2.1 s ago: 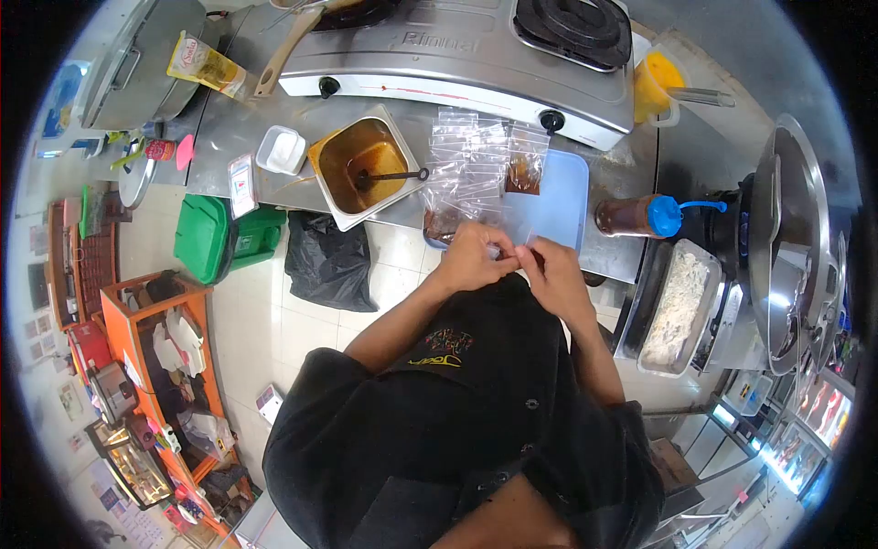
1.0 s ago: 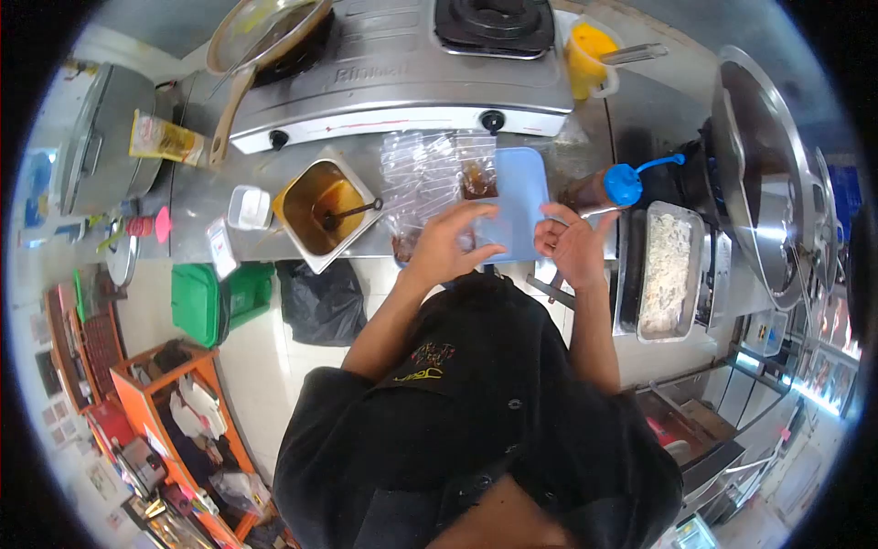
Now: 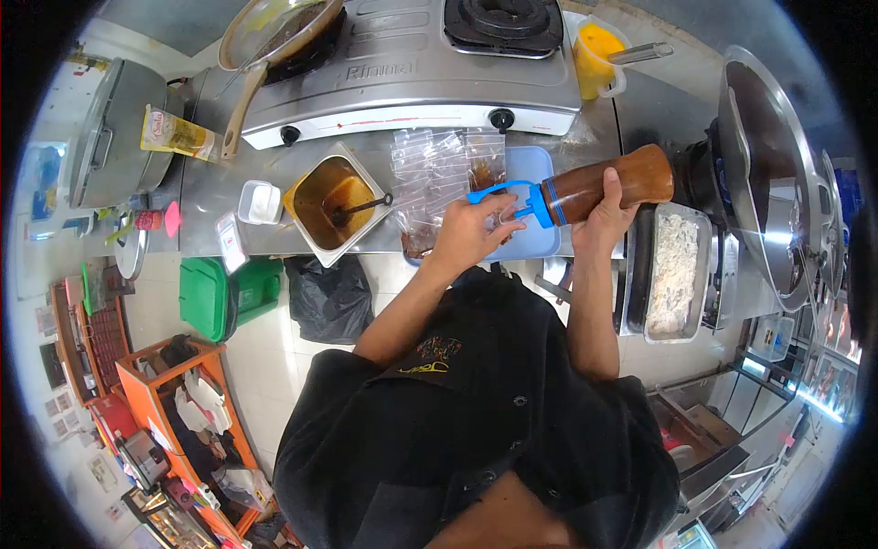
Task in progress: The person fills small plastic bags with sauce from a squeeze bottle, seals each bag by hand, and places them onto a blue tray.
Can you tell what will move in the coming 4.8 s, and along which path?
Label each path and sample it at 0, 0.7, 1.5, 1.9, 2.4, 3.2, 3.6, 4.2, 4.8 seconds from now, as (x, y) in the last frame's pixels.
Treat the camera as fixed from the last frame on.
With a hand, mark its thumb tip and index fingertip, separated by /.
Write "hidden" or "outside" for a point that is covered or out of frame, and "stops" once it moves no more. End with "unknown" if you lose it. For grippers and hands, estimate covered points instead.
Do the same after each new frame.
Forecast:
small clear zip bag: (505, 215) (512, 201) (504, 194) (501, 198) (486, 211) (483, 173) stops
small clear zip bag: hidden hidden hidden hidden hidden (466, 262) (505, 233) (491, 256) (497, 258)
bundle of empty clear zip bags: hidden (487, 210) (454, 200) (462, 206) (453, 241) (464, 281) (474, 266) (480, 267) (489, 273)
left hand: (518, 225)/(513, 196) (515, 207)/(512, 179) (486, 181)/(485, 181) (496, 192)/(494, 192) (471, 217)/(466, 202) (481, 266)/(476, 214) (499, 263)/(495, 223) (500, 267)/(499, 260) (500, 270)/(498, 269)
right hand: (606, 168)/(632, 165) (532, 204)/(538, 195) (524, 190)/(540, 150) (500, 192)/(511, 153) (496, 197)/(496, 190) (472, 254)/(464, 237) (529, 199)/(524, 198) (496, 255)/(511, 262) (504, 265)/(509, 272)

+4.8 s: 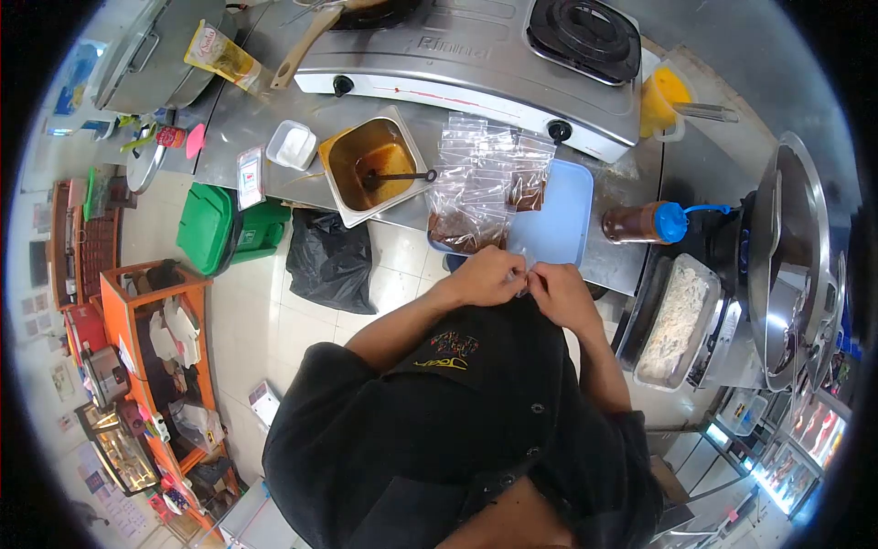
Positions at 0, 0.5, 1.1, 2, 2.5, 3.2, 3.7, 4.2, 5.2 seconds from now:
sauce squeeze bottle with blue cap: (641, 224) (641, 224) (633, 219) (621, 225) (635, 223) stops
small clear zip bag: (524, 264) (546, 245) (557, 223) (554, 230) (552, 219) (560, 214) (527, 225) (529, 185) (527, 189)
bundle of empty clear zip bags: (512, 276) (521, 256) (533, 228) (531, 226) (530, 222) (517, 210) (495, 222) (477, 274) (484, 262)
left hand: (524, 276)/(521, 274) (555, 255)/(559, 223) (565, 239)/(570, 203) (562, 242)/(566, 216) (556, 221)/(564, 198) (554, 207)/(552, 204) (520, 226)/(523, 214) (496, 262)/(503, 224) (498, 260)/(510, 220)
right hand: (530, 272)/(532, 280) (561, 246)/(569, 255) (667, 222)/(643, 196) (659, 218)/(644, 200) (575, 229)/(584, 220) (564, 209)/(597, 168) (542, 216)/(546, 203) (537, 168)/(541, 164) (520, 204)/(539, 183)

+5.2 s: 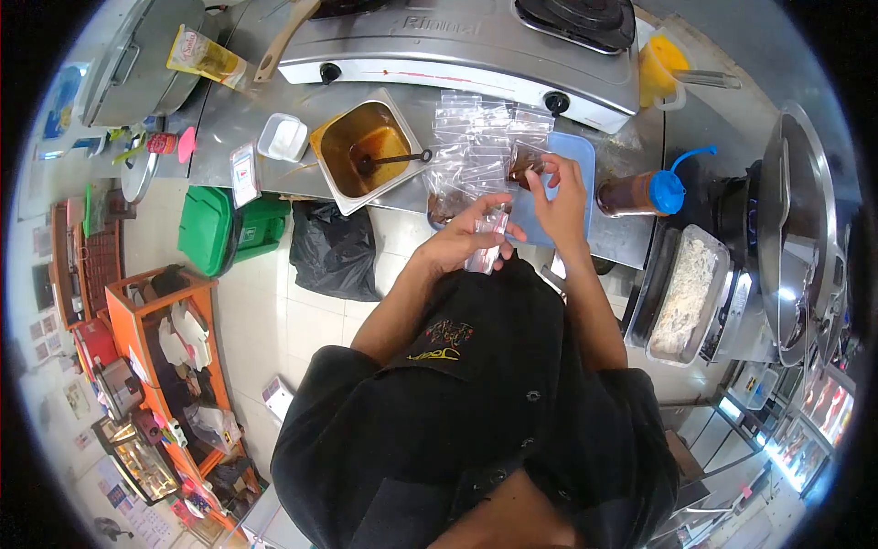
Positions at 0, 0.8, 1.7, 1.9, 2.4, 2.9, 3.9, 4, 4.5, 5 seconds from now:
small clear zip bag: hidden (539, 229) (522, 236) (528, 246) (541, 229) (553, 207) (555, 203) stops
bundle of empty clear zip bags: (487, 242) (497, 237) (500, 243) (510, 250) (524, 231) (539, 209) (537, 207) (535, 203) (517, 192) (517, 197)
left hand: (502, 238)/(512, 196) (519, 237)/(518, 237) (525, 247)/(519, 248) (527, 253)/(523, 261) (558, 248)/(569, 203) (571, 229)/(571, 189) (571, 215)/(574, 183) (567, 215)/(569, 181) (562, 195)/(562, 179) (556, 191)/(554, 187)
right hand: (521, 179)/(539, 157) (543, 189)/(548, 188) (523, 239)/(532, 246) (533, 249)/(539, 252) (555, 232)/(567, 234) (666, 189)/(638, 164) (653, 192)/(636, 175) (648, 192)/(630, 175) (592, 200)/(605, 185) (574, 197)/(604, 157)

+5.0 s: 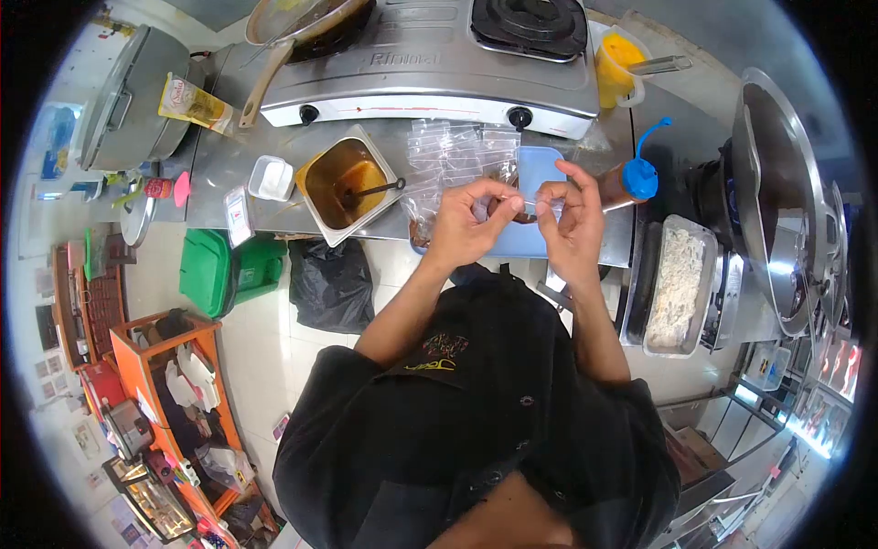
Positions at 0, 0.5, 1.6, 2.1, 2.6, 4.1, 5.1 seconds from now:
small clear zip bag: (528, 209) (506, 217) (500, 174) stops
small clear zip bag: hidden hidden (501, 235) (499, 241) (542, 310) (514, 202) (532, 183)
bundle of empty clear zip bags: (481, 210) (472, 222) (489, 265) (482, 270) (534, 326) hidden (494, 191)
left hand: (517, 199)/(516, 196) (497, 220)/(496, 215) (507, 270)/(511, 229) (503, 269)/(500, 267) (543, 320)/(538, 325) (530, 216)/(521, 188) (528, 192)/(525, 171)
right hand: (535, 202)/(558, 159) (518, 209)/(522, 197) (519, 215)/(515, 212) (511, 246)/(522, 235) (546, 316)/(555, 317) (609, 167)/(660, 175) (546, 193)/(554, 184)

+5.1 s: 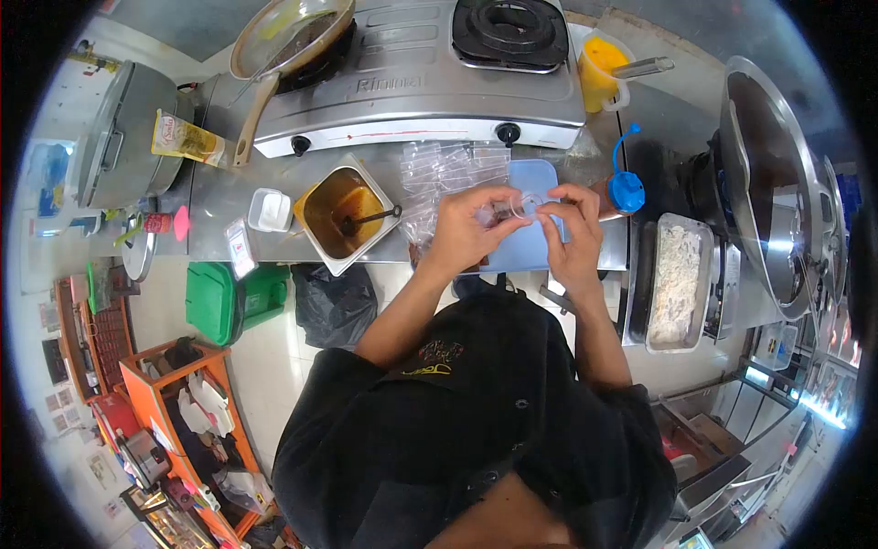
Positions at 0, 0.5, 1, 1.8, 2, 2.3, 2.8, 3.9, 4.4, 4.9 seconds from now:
sauce squeeze bottle with blue cap: (615, 195) (615, 195) (615, 195) (615, 195) (615, 195) (615, 195) (615, 195) (615, 195) (604, 205) (627, 214)
small clear zip bag: (523, 207) (534, 223) (483, 236) (494, 216) (501, 221) stops
small clear zip bag: hidden hidden hidden hidden (484, 272) (517, 262) (513, 263) (507, 245) (517, 239) (516, 246)
bundle of empty clear zip bags: (487, 215) (481, 219) (455, 241) (469, 290) (480, 289) (502, 285) (486, 275) (492, 258) (496, 247) hidden
left hand: (520, 214)/(516, 193) (518, 212)/(517, 214) (485, 231)/(484, 234) (481, 276)/(491, 258) (497, 281)/(503, 255) (525, 296)/(527, 260) (506, 273)/(502, 272) (520, 264)/(514, 227) (527, 256)/(517, 210) (536, 259)/(528, 218)
right hand: (537, 213)/(545, 204) (540, 216)/(565, 175) (503, 233)/(509, 210) (502, 192)/(507, 184) (492, 265)/(489, 248) (526, 251)/(525, 243) (525, 256)/(534, 244) (580, 238)/(551, 235) (628, 192)/(606, 177) (612, 202)/(657, 192)

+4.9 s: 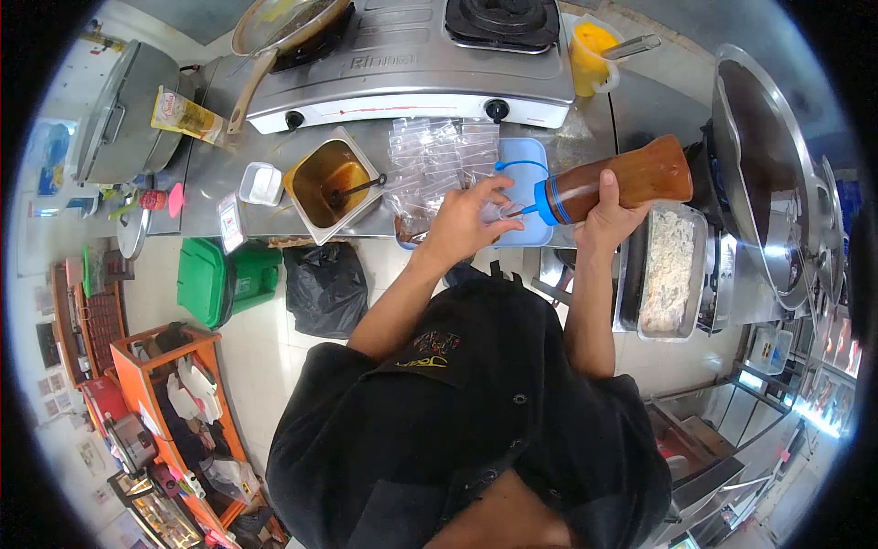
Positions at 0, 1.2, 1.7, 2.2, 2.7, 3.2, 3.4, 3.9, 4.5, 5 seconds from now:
sauce squeeze bottle with blue cap: (613, 183) (593, 183) stops
small clear zip bag: (499, 213) (522, 213) (507, 222) (488, 203) (470, 194) (481, 199) stops
small clear zip bag: hidden hidden hidden hidden hidden (492, 246) (527, 235) (503, 233) (502, 248) (508, 228)
bundle of empty clear zip bags: hidden (471, 207) (473, 218) (446, 258) (446, 270) (485, 257) (499, 268) (478, 257) (478, 253) (479, 249)
left hand: (519, 225)/(511, 183) (509, 202)/(510, 200) (502, 213)/(501, 214) (459, 240)/(453, 217) (456, 261)/(454, 226) (509, 261)/(504, 213) (523, 289)/(531, 242) (500, 260)/(495, 256) (497, 271)/(492, 270) (493, 239)/(487, 229)
right hand: (597, 167)/(644, 162) (541, 203)/(564, 169) (512, 214)/(518, 180) (500, 186)/(505, 185) (471, 170)/(479, 156) (495, 243)/(495, 235) (543, 213)/(549, 204) (510, 247)/(527, 238) (505, 266)/(513, 267) (520, 231)/(530, 241)

